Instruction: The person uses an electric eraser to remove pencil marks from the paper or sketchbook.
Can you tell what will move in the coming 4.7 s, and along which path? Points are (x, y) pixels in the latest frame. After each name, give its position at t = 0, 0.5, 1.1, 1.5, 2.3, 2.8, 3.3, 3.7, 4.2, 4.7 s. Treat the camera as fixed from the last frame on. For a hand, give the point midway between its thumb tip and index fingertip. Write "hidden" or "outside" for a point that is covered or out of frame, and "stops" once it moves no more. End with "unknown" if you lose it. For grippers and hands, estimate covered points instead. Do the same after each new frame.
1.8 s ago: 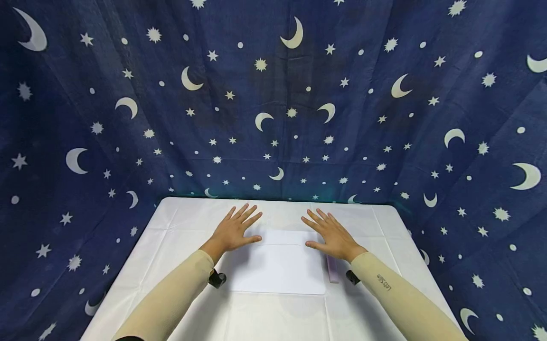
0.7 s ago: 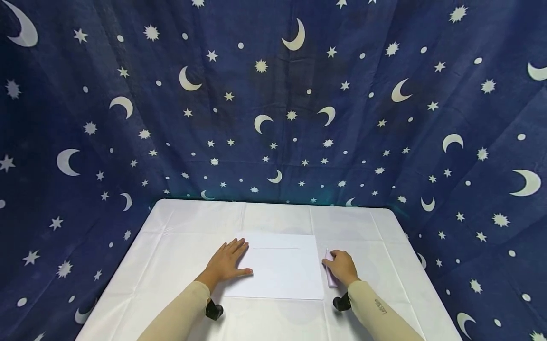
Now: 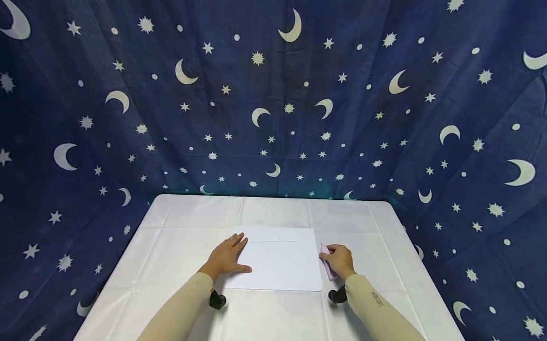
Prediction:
light purple electric eraser: (328, 262) (326, 261) (321, 256) (319, 255) (314, 253) stops
right hand: (326, 253) (323, 251) (317, 247) (315, 244) (311, 244) (310, 246) (308, 248) stops

